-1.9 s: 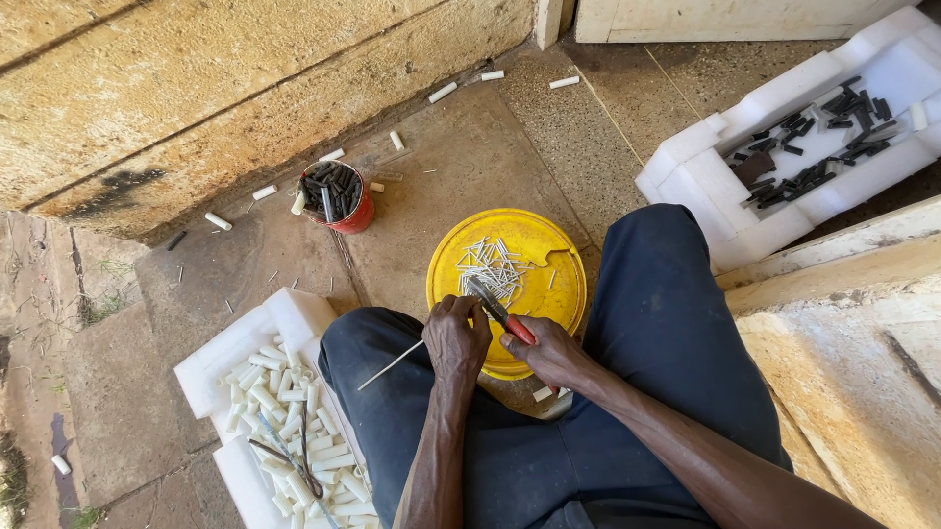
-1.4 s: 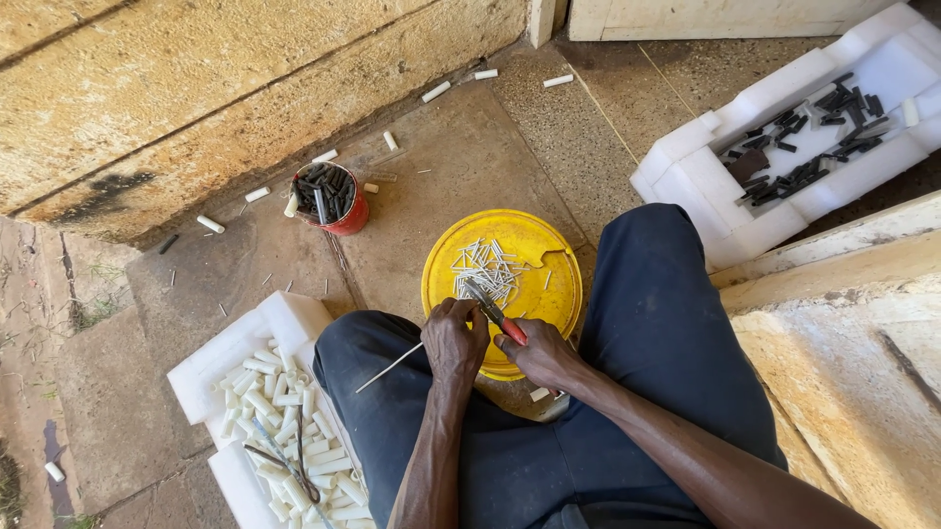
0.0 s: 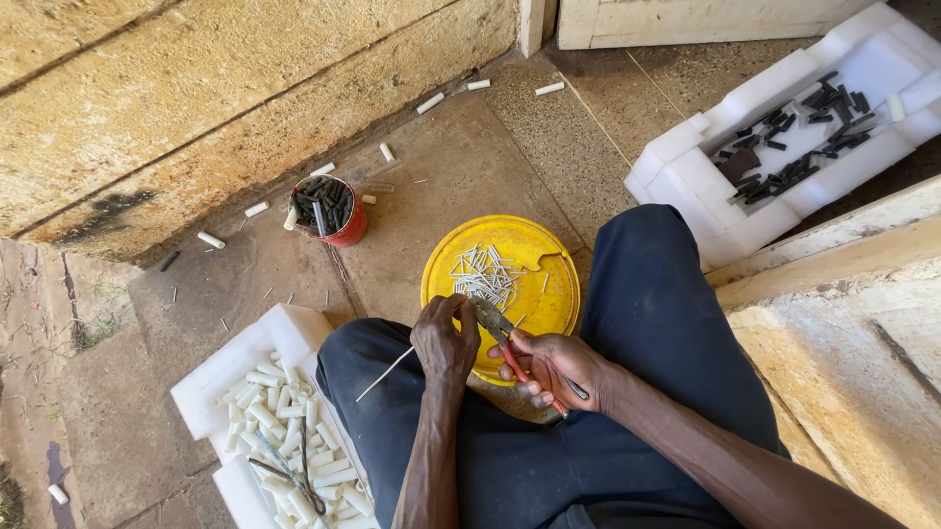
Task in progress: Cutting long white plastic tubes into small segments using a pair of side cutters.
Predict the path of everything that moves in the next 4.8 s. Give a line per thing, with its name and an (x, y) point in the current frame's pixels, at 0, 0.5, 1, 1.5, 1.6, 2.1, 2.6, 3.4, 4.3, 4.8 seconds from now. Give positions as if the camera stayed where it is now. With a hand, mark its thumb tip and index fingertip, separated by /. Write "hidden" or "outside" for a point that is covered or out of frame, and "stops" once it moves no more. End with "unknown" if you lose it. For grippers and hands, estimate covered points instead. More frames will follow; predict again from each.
red-handled side cutters: (510, 344) (510, 319) (521, 317) (508, 323) (508, 323) (511, 319) (505, 324) stops
left hand: (463, 300)/(466, 300) (460, 305)/(465, 304) (451, 293)/(452, 292) (465, 302)/(470, 293) (465, 303)/(470, 296) (466, 299)/(464, 299) (470, 307)/(475, 312) (476, 310)/(474, 317) stops
right hand: (514, 328)/(502, 359) (515, 346)/(515, 346) (514, 325)/(513, 330) (502, 334)/(500, 340) (503, 339)/(505, 347) (511, 340)/(509, 341) (501, 337)/(502, 343) (501, 337)/(507, 345) (506, 340)/(511, 347) (505, 349)/(513, 356)

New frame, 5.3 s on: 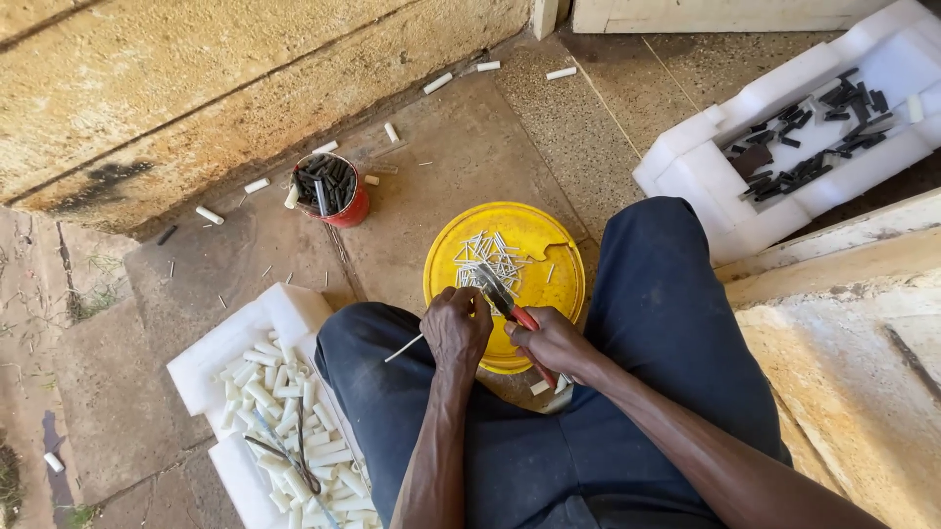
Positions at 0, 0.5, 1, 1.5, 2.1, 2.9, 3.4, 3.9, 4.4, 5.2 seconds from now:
left hand: (474, 296)/(478, 298) (471, 294)/(472, 295) (477, 293)/(479, 292) (474, 277)/(474, 278) (467, 284)/(467, 282) (476, 287)/(480, 281) (476, 286)/(479, 282) (480, 289)/(484, 287) stops
right hand: (513, 333)/(511, 337) (530, 336)/(535, 344) (535, 328)/(533, 324) (517, 320)/(508, 329) (521, 326)/(519, 332) (512, 333)/(518, 339) (518, 329)/(517, 335) (510, 327)/(514, 336) stops

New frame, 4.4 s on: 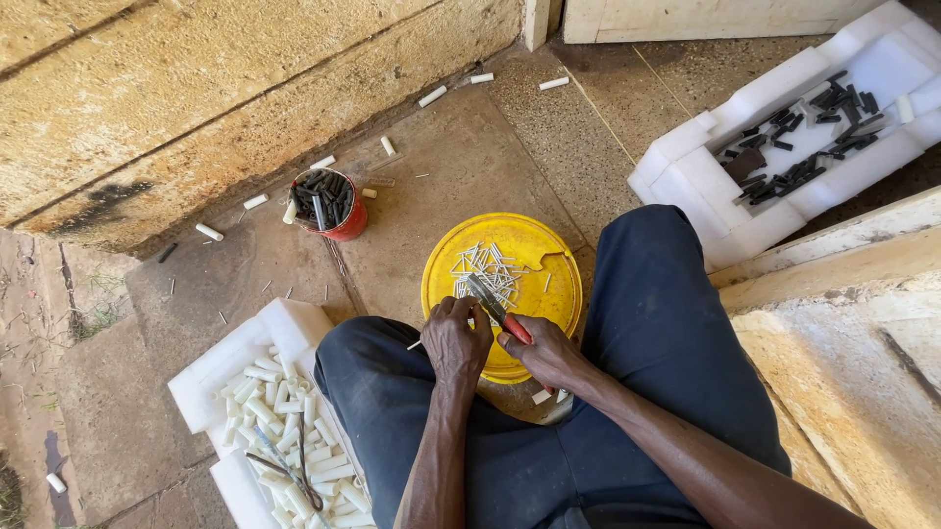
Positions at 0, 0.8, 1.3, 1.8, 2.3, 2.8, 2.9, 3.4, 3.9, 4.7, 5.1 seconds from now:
red-handled side cutters: (506, 320) (503, 319) (507, 320) (515, 324) (516, 334) (525, 322) (518, 329) (511, 322) (515, 321) (505, 322) (506, 323)
long thin white plastic tube: (418, 342) (422, 348) (423, 345) (412, 347) (474, 294) (421, 354) (423, 352) hidden hidden hidden hidden
right hand: (504, 338)/(509, 345) (503, 337)/(505, 343) (506, 340)/(506, 344) (514, 349)/(520, 355) (519, 324)/(507, 346) (523, 336)/(521, 340) (513, 331)/(515, 341) (510, 344)/(514, 353) (514, 342)/(515, 345) (509, 342)/(513, 349) (506, 344)/(512, 349)

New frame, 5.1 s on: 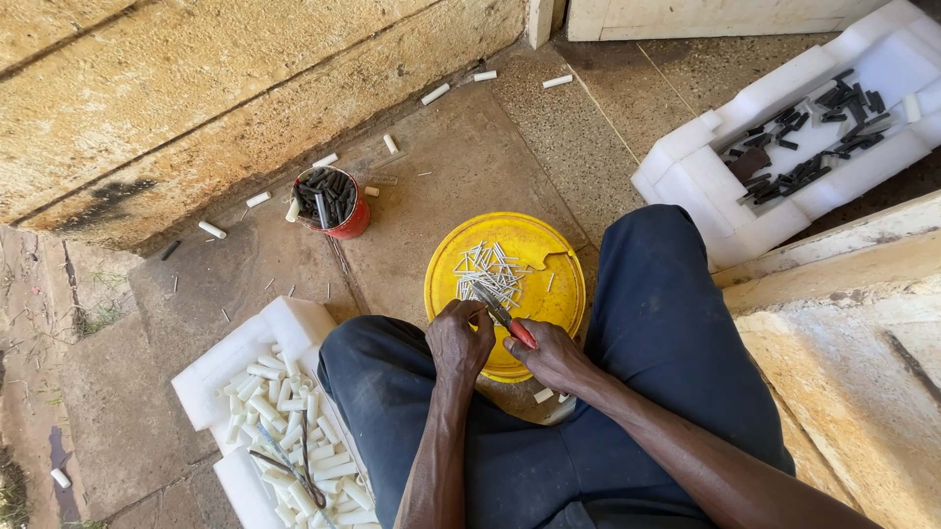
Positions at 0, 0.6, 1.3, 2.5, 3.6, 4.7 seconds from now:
left hand: (481, 312)/(485, 313) (482, 314)/(483, 315) (472, 306)/(475, 304) (460, 304)/(464, 290) (469, 310)/(474, 307) (477, 314)/(483, 309)

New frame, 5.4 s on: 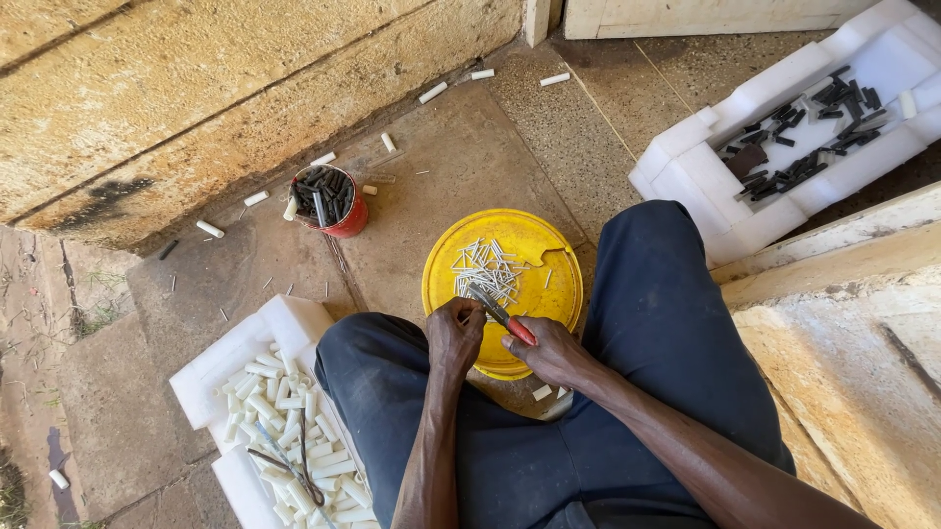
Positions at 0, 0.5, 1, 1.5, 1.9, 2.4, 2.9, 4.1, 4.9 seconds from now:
left hand: (476, 315)/(481, 313) (478, 313)/(481, 311) (479, 314)/(484, 314) (475, 309)/(484, 309) (465, 307)/(473, 304) (459, 297)/(473, 303) (461, 297)/(470, 303) (450, 299)/(466, 306) (459, 296)/(473, 298)

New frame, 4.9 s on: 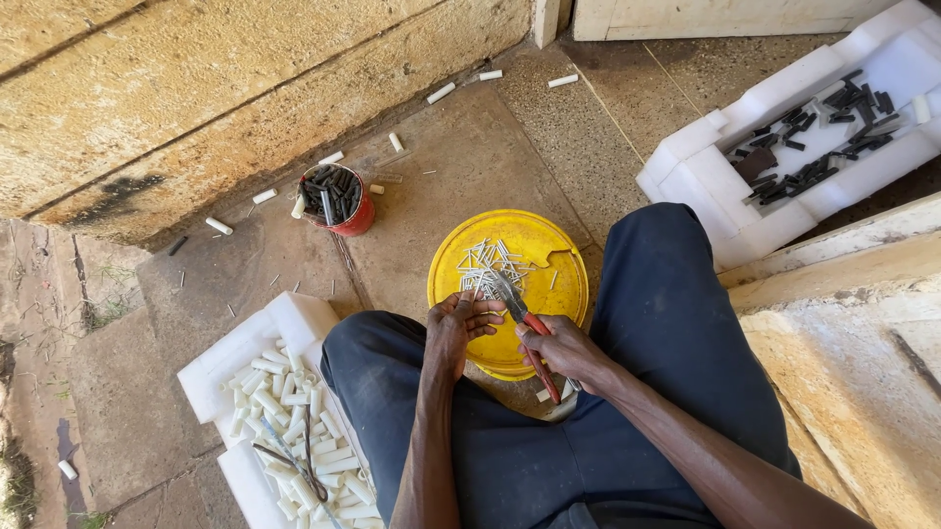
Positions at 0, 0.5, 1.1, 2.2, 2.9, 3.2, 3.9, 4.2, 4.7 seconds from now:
red-handled side cutters: (525, 319) (524, 319) (534, 315) (541, 319) (540, 317) (535, 317) (538, 317) (543, 316) (547, 321)
long thin white plastic tube: hidden hidden hidden hidden hidden hidden (327, 516) (327, 516) (353, 490)
left hand: (467, 293)/(481, 296) (462, 291)/(475, 293) (411, 289)/(426, 288) (499, 312)/(473, 280) (476, 288)/(470, 270) (472, 287)/(472, 278) (390, 297)/(398, 290) (331, 429)/(333, 429) (397, 480)/(384, 492)
right hand: (526, 336)/(524, 345) (522, 338)/(522, 342) (532, 319)/(531, 327) (535, 315)/(534, 326) (530, 318)/(531, 327) (524, 320)/(528, 326) (531, 319)/(538, 323) (537, 317)/(543, 322) (541, 324)/(539, 335)

